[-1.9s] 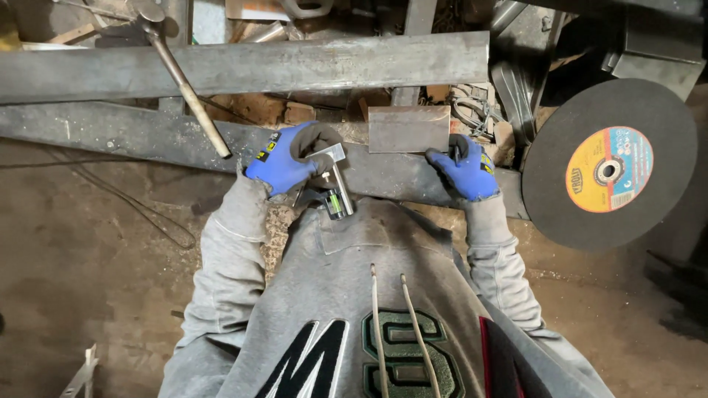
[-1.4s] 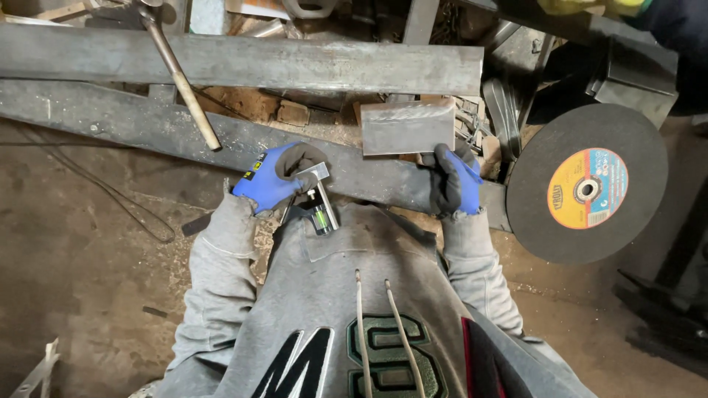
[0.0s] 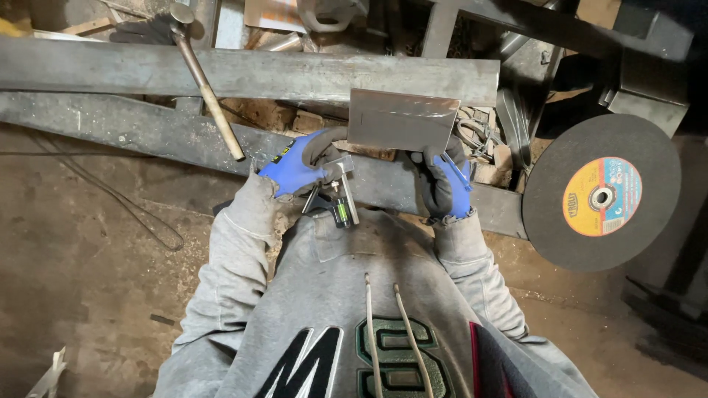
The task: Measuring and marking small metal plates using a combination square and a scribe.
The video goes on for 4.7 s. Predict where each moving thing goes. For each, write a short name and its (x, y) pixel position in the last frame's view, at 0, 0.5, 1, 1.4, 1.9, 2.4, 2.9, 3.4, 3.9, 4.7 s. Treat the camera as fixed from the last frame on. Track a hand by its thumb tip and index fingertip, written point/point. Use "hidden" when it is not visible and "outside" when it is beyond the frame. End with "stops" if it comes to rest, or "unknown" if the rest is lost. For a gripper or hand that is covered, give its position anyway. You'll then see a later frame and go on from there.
combination square: (337, 196) (339, 164) (333, 161) (373, 201) (438, 238) (444, 226) (485, 192) (577, 124) (532, 140) (429, 233)
blue scribe pen: (456, 170) (425, 136) (490, 209) (534, 258) (582, 311) (628, 343) (619, 349) (648, 352) hidden hidden
metal plate with ground rusty edge: (402, 122) (371, 104) (346, 103) stops
large black cutting disc: (602, 196) (602, 196) (602, 196) (602, 196) (630, 233) outside (700, 272) outside outside hidden
plain grey metal plate: (653, 77) (653, 77) (653, 77) (653, 77) (653, 77) (653, 77) (653, 77) outside (654, 111) (614, 165)
plain grey metal plate: (646, 111) (646, 111) (646, 111) (646, 111) (646, 111) (646, 111) (646, 111) (646, 111) (671, 140) (637, 213)
left hand: (332, 175)/(348, 134) (335, 142)/(333, 132) (325, 134)/(320, 116) (377, 173)/(381, 155) (440, 217)/(450, 197) (453, 202)/(457, 187) (517, 162)/(517, 162) (566, 116)/(562, 115) (572, 118)/(561, 120) (488, 176)/(485, 158)
right hand: (431, 153)/(434, 143) (399, 122)/(401, 116) (447, 178)/(451, 160) (552, 273)/(564, 267) (580, 282)/(572, 278) (649, 329)/(642, 317) (646, 338)/(633, 333) (674, 344)/(657, 345) (622, 353)/(587, 326) (548, 194)/(538, 185)

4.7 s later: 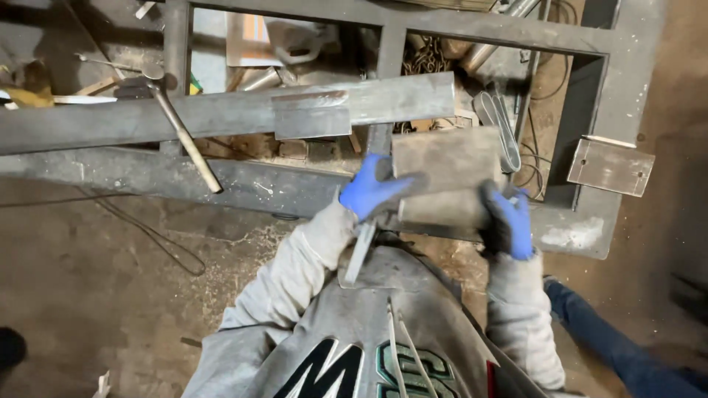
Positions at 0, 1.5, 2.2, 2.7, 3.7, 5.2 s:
combination square: (364, 241) (299, 221) (282, 179) (278, 197) stops
blue scribe pen: hidden hidden (402, 169) (414, 186) (416, 199) hidden
plain grey metal plate: (446, 160) (382, 166) (376, 172) (388, 182) (386, 191) (380, 189)
plain grey metal plate: (445, 207) (392, 194) (383, 201) (390, 207) hidden hidden
left hand: (410, 179)/(411, 160) (304, 152)/(298, 169) (325, 126)/(317, 143) (340, 237)/(336, 162) (322, 223)/(343, 173) (328, 221)/(347, 179)
right hand: (489, 186)/(481, 178) (405, 155)/(430, 128) (392, 200)/(390, 141) (403, 213)/(403, 158) (417, 215)/(400, 172) (441, 192)/(433, 158)

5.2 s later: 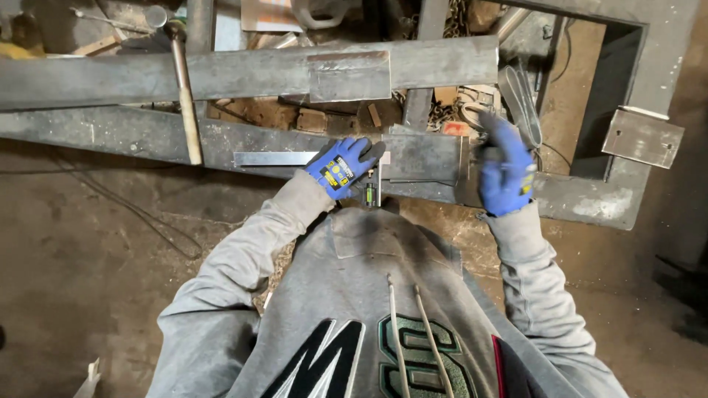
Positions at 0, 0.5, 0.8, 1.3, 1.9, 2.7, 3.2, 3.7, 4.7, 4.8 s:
combination square: (308, 159) (311, 157) (311, 156) (310, 152) (311, 153) (311, 154) (312, 154) (312, 152) (296, 153) (284, 151)
blue scribe pen: hidden (435, 154) (437, 159) (430, 155) (430, 154) (430, 129) (425, 125) (428, 124) (442, 156) (444, 161)
left hand: (354, 190)/(381, 147) (356, 192)/(381, 149) (356, 181)/(375, 152) (355, 187)/(380, 139) (360, 176)/(382, 138) (362, 175)/(382, 139) (364, 170)/(382, 142) (362, 173)/(383, 142) (346, 181)/(361, 143) (339, 181)/(353, 140)
right hand: (480, 165)/(474, 131) (432, 148)/(417, 144) (416, 159)/(408, 149) (410, 162)/(406, 151) (409, 161)/(405, 150) (410, 148)/(408, 143) (406, 144)/(403, 142) (405, 142)/(403, 138) (445, 136)/(439, 122) (427, 163)/(432, 138)

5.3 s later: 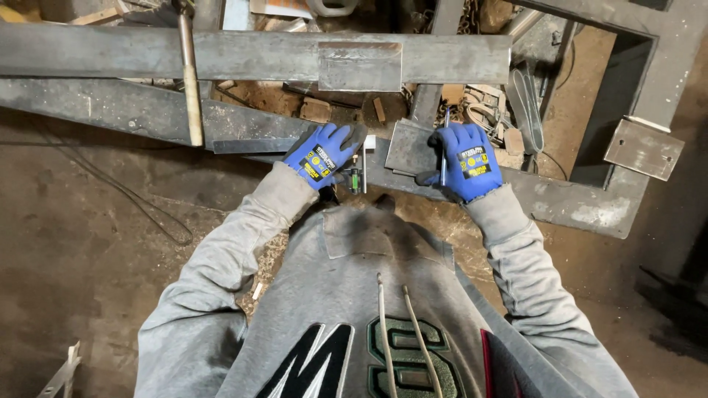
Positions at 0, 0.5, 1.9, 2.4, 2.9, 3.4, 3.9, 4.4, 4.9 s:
combination square: (288, 145) (288, 146) (309, 156) (310, 161) stops
blue scribe pen: (445, 148) (488, 172) (435, 164) (434, 161) (434, 159) (438, 159) (438, 157) (437, 151) (433, 142)
plain grey metal plate: (423, 151) (441, 159) (427, 165) stops
left hand: (336, 179)/(362, 131) (339, 184)/(361, 136) (359, 188)/(386, 146) (360, 184)/(386, 145) (362, 176)/(386, 145) (363, 173)/(386, 145) stops
right hand: (417, 180)/(434, 140) (452, 154)/(466, 161) (415, 164)/(411, 153) (412, 163)/(411, 153) (413, 162)/(411, 151) (414, 163)/(413, 156) (413, 162)/(413, 154) (412, 158)/(409, 152) (410, 154)/(406, 151)

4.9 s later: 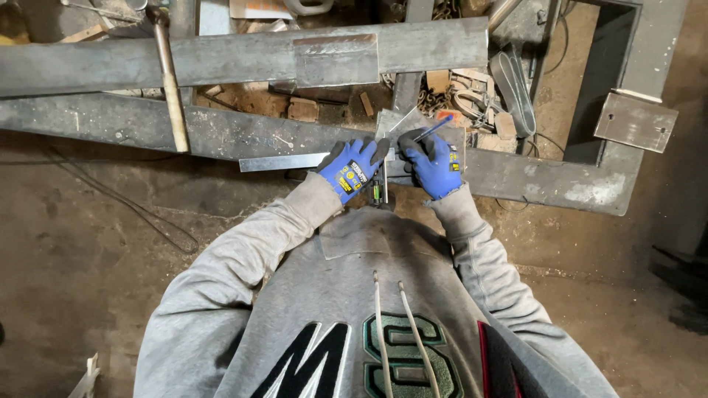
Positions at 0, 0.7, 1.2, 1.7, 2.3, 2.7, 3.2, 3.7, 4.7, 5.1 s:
combination square: (314, 160) (314, 160) (313, 159) (314, 160) (302, 158) (269, 160) (268, 163) (269, 168) (276, 153) (293, 141)
blue scribe pen: (429, 132) (425, 124) (422, 122) (424, 123) (463, 147) (441, 154) (449, 153) (449, 159) (450, 173) (433, 157)
plain grey metal plate: (424, 153) (424, 153) (424, 153) (424, 153) (424, 153) (422, 149) (420, 152) (417, 66) (392, 55) (392, 55)
plain grey metal plate: (410, 123) (410, 123) (410, 123) (410, 123) (410, 123) (410, 123) (410, 123) (410, 123) (412, 147) (404, 142)
left hand: (364, 166)/(383, 137) (364, 168)/(384, 137) (365, 168)/(383, 138) (362, 166)/(383, 136) (345, 188)/(372, 144) (318, 187)/(337, 137) (319, 191)/(339, 132) (325, 191)/(336, 138) (333, 181)/(349, 135) (341, 176)/(364, 129)
right hand: (407, 145)/(403, 143) (405, 142)/(403, 136) (405, 145)/(404, 140) (404, 141)/(402, 141) (449, 131)/(450, 113) (421, 180)/(434, 139) (430, 159)/(442, 122) (433, 49)/(449, 43) (423, 179)/(439, 136) (415, 169)/(419, 147)

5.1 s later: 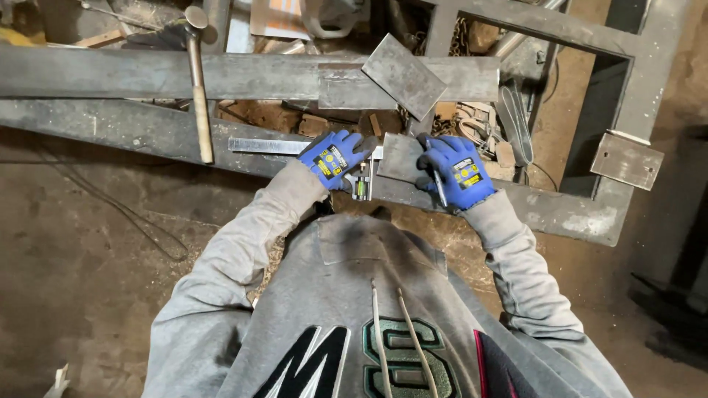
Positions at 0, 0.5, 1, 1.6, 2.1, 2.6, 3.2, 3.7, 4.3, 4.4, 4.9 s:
blue scribe pen: (437, 177) (442, 157) (433, 159) (426, 153) (425, 154) (425, 154) (426, 150) (423, 137) (422, 128) stops
left hand: (344, 186)/(372, 143) (346, 191)/(378, 148) (350, 200)/(379, 150) (347, 195)/(376, 154) (351, 191)/(382, 148) (350, 192)/(380, 151) (350, 190)/(382, 150) stops
right hand: (419, 187)/(424, 166) (421, 150)/(411, 140) (412, 165)/(408, 154) (405, 162)/(403, 152) (405, 162)/(401, 155) (404, 165)/(401, 155) (402, 163)/(399, 155) (401, 155)/(401, 146) (401, 150)/(399, 145) (402, 148)/(400, 142) (402, 148)/(404, 138)

